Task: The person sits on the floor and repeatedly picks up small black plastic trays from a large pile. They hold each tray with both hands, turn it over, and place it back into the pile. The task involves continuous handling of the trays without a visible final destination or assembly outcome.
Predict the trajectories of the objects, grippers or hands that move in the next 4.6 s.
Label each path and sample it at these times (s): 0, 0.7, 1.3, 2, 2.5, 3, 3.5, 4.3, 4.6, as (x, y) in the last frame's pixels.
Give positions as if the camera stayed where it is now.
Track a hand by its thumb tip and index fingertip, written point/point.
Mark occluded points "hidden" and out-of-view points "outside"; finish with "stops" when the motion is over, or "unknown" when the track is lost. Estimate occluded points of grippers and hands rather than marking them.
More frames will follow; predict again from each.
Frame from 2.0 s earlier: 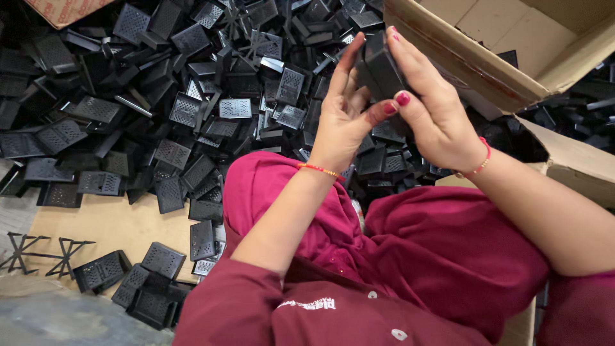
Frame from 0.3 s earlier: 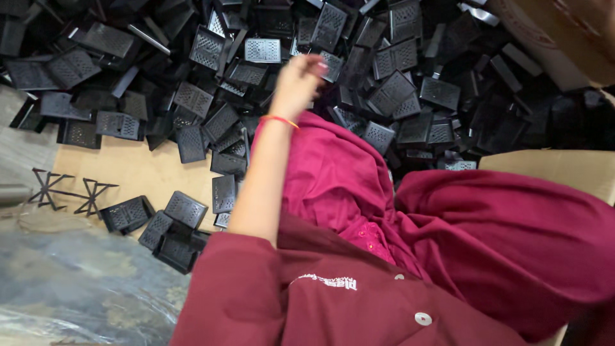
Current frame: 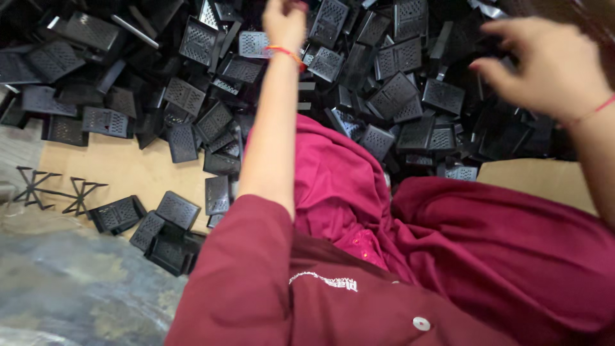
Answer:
black perforated plastic tray: hidden (427, 99) (461, 69) (451, 33) (483, 21) (491, 41) (432, 69) (435, 69) (429, 74)
black perforated plastic tray: hidden hidden hidden (397, 62) (443, 35) (410, 74) (415, 71) (420, 77) (421, 79)
right hand: (482, 69)/(495, 29) (434, 120)/(427, 48) (465, 77)/(439, 68) (475, 44)/outside (485, 49)/outside (523, 45)/(497, 13) (438, 93)/(439, 46) (434, 87)/(435, 35) (421, 99)/(429, 37)

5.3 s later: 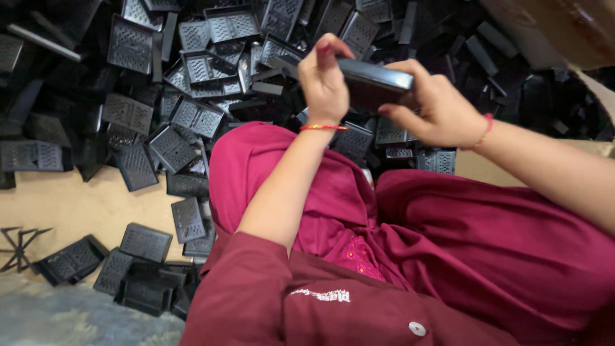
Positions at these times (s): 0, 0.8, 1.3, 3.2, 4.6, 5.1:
black perforated plastic tray: hidden (288, 62) (305, 50) (493, 58) (449, 77) (458, 66)
left hand: (323, 47)/(346, 61) (279, 57)/(258, 34) (278, 27)/(276, 10) (206, 38)/(202, 35) unknown

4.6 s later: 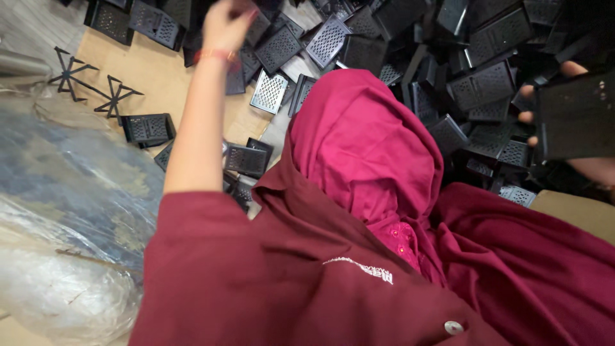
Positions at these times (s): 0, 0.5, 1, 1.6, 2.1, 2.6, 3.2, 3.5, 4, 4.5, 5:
black perforated plastic tray: (577, 117) (603, 106) (562, 116) (571, 91) outside outside outside outside (608, 107) (528, 116) (539, 114)
black perforated plastic tray: hidden (258, 53) (294, 55) (510, 25) outside (607, 116) (597, 119) (600, 116) (581, 108) (509, 124) (519, 125)
right hand: (607, 94)/(564, 75) outside/(601, 54) (596, 112)/(548, 69) (588, 83)/(574, 48) outside outside outside outside (609, 162)/outside (547, 156)/(573, 94) (581, 133)/(611, 82)

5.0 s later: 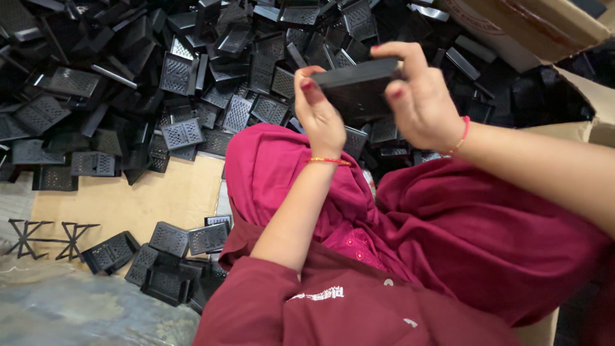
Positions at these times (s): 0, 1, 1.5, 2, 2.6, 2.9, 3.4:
left hand: (302, 85)/(322, 77) (214, 155)/(198, 150) (239, 159)/(232, 143) (241, 144)/(232, 147) (271, 135)/(282, 136) (277, 137)/(279, 133) (259, 85)/(261, 88)
right hand: (384, 83)/(381, 48) (436, 66)/(437, 42) (431, 79)/(427, 49) (427, 91)/(415, 61) (418, 104)/(400, 78) (418, 108)/(399, 84) (408, 112)/(392, 88)

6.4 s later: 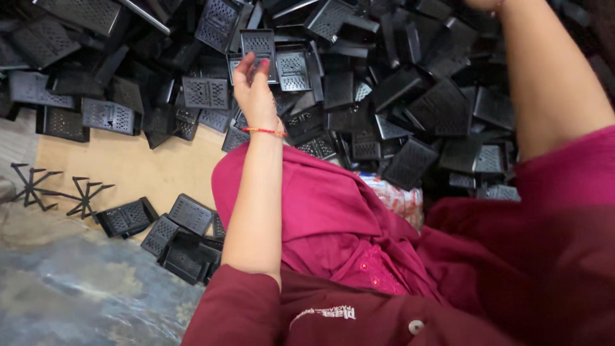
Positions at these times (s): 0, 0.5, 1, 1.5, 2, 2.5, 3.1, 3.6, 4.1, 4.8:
black plastic tray pair: hidden hidden hidden (362, 95) (363, 117) (345, 121) (349, 122) hidden hidden hidden
left hand: (262, 55)/(251, 45) (247, 46)/(217, 51) (279, 35)/(258, 25) (347, 107)/(340, 63) (362, 141)/(346, 85) (313, 91)/(321, 86) (301, 100)/(319, 98) (251, 83)/(278, 72) (274, 73)/(290, 72) (317, 62)/(332, 58)

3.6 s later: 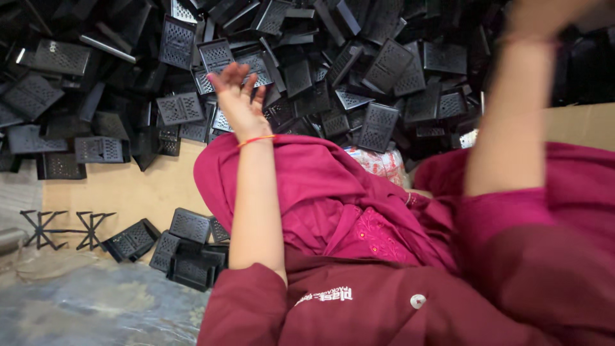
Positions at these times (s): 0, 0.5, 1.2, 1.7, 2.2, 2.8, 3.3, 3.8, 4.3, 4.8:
black perforated plastic tray: hidden hidden (310, 43) (288, 67) (163, 208) hidden hidden hidden hidden hidden
black perforated plastic tray: hidden hidden hidden hidden hidden hidden (298, 73) (285, 53) (351, 24) (380, 22)
left hand: (213, 77)/(237, 65) (234, 67)/(249, 64) (269, 48)/(286, 45) (256, 50)/(275, 28) (180, 203)/(155, 187) (231, 274)/(213, 271) (262, 43)/(254, 29) (286, 63)/(271, 36) (281, 50)/(274, 26) (277, 56)/(271, 61)

